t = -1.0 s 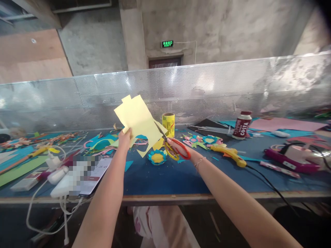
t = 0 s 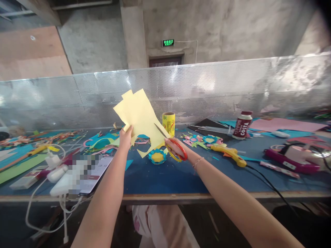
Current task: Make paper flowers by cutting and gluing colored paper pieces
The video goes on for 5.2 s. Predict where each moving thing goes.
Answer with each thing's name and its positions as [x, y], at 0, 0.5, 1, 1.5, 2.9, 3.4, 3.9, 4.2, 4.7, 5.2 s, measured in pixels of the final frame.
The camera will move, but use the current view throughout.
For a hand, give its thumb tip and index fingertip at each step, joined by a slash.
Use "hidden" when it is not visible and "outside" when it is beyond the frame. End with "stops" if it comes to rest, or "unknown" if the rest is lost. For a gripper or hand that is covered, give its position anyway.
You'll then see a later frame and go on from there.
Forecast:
pale yellow paper sheet: [139, 119] [141, 120] [142, 120] [147, 122] [152, 126] [151, 127] [153, 128] [153, 128] [138, 122] [146, 128]
red and yellow scissors: [170, 143] [170, 142] [170, 142] [173, 141] [173, 140] [173, 140] [173, 140] [173, 141] [185, 141] [191, 147]
left hand: [133, 125]/[131, 124] [135, 126]/[133, 124] [137, 126]/[135, 124] [139, 127]/[138, 125] [145, 130]/[144, 128] [145, 130]/[144, 128] [146, 131]/[145, 128] [146, 131]/[145, 128] [131, 126]/[129, 124] [136, 127]/[134, 126]
right hand: [165, 139]/[167, 147] [166, 137]/[169, 147] [165, 137]/[169, 146] [168, 136]/[169, 146] [169, 134]/[162, 140] [168, 134]/[162, 140] [169, 134]/[166, 142] [168, 134]/[169, 143] [183, 145]/[180, 146] [182, 150]/[176, 141]

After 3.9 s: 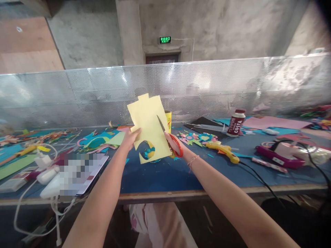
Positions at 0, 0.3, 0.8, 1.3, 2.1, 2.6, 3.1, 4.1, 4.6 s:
pale yellow paper sheet: [149, 126] [149, 126] [134, 121] [142, 127] [147, 131] [148, 134] [149, 133] [121, 121] [120, 138]
red and yellow scissors: [169, 138] [169, 139] [181, 139] [187, 145] [179, 144] [179, 145] [179, 144] [178, 139] [169, 151]
left hand: [142, 129]/[141, 127] [142, 129]/[141, 127] [126, 124]/[125, 123] [132, 126]/[130, 124] [136, 128]/[136, 128] [138, 129]/[137, 129] [139, 129]/[137, 129] [123, 129]/[122, 123] [147, 148]/[153, 146]
right hand: [165, 132]/[163, 141] [165, 132]/[165, 141] [179, 143]/[176, 144] [178, 148]/[173, 139] [173, 149]/[170, 144] [175, 150]/[171, 144] [174, 148]/[171, 146] [170, 143]/[171, 139] [160, 158]/[163, 147]

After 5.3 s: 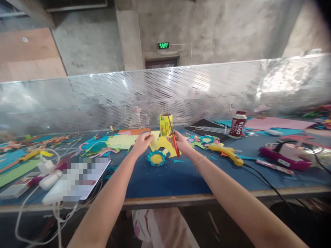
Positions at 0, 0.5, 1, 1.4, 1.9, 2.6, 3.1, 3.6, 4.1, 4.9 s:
red and yellow scissors: [174, 141] [173, 145] [171, 147] [171, 147] [170, 148] [171, 147] [171, 148] [171, 148] [170, 147] [166, 151]
pale yellow paper strip: [153, 141] [145, 136] [148, 138] [148, 139] [149, 140] [150, 140] [151, 140] [150, 141] [150, 141] [156, 145]
left hand: [154, 136]/[155, 138] [147, 131]/[147, 136] [151, 134]/[150, 139] [151, 135]/[151, 139] [153, 136]/[152, 141] [154, 137]/[153, 141] [154, 137]/[154, 140] [154, 137]/[152, 142] [150, 134]/[150, 132] [155, 134]/[154, 136]
right hand: [166, 139]/[170, 137] [163, 145]/[162, 144] [162, 146]/[162, 148] [161, 147]/[166, 150] [160, 146]/[166, 151] [161, 147]/[169, 150] [161, 146]/[166, 151] [161, 146]/[168, 151] [161, 144]/[163, 145] [156, 147]/[158, 149]

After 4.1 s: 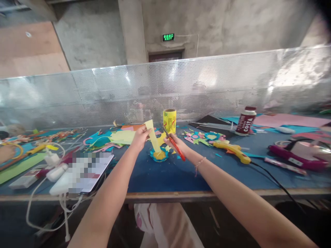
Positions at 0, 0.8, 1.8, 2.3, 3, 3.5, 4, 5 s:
pale yellow paper strip: [153, 136] [159, 141] [158, 141] [160, 143] [155, 137] [158, 131] [150, 124] [149, 122]
left hand: [153, 129]/[153, 128] [158, 129]/[156, 131] [158, 130]/[157, 131] [160, 131]/[159, 133] [153, 128]/[152, 129] [160, 133]/[158, 135] [155, 128]/[154, 132] [154, 128]/[153, 131]
right hand: [164, 140]/[166, 141] [159, 143]/[161, 145] [159, 141]/[161, 145] [160, 140]/[161, 145] [166, 134]/[167, 139] [163, 139]/[167, 137] [160, 141]/[163, 142] [161, 140]/[165, 147]

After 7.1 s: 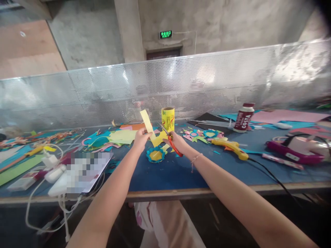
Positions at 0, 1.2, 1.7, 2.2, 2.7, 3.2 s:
red and yellow scissors: [171, 142] [181, 150] [176, 146] [180, 140] [168, 141] [166, 142]
pale yellow paper strip: [148, 126] [155, 133] [147, 125] [138, 124] [131, 122] [136, 121]
left hand: [154, 132]/[152, 130] [161, 137]/[160, 137] [154, 133]/[152, 132] [149, 129]/[147, 130] [144, 125]/[142, 127] [148, 126]/[145, 128]
right hand: [164, 140]/[167, 137] [163, 141]/[164, 142] [176, 147]/[181, 145] [175, 136]/[182, 140] [163, 140]/[167, 143] [160, 140]/[165, 143]

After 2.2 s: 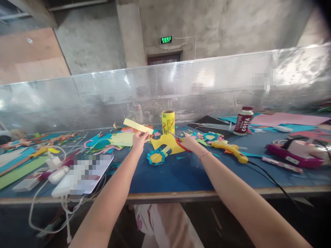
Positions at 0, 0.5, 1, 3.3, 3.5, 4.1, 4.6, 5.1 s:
red and yellow scissors: [180, 143] [168, 144] [166, 144] hidden [163, 146] stops
right hand: [175, 139]/[182, 142] [163, 143]/[167, 145] [160, 143]/[165, 146] unknown

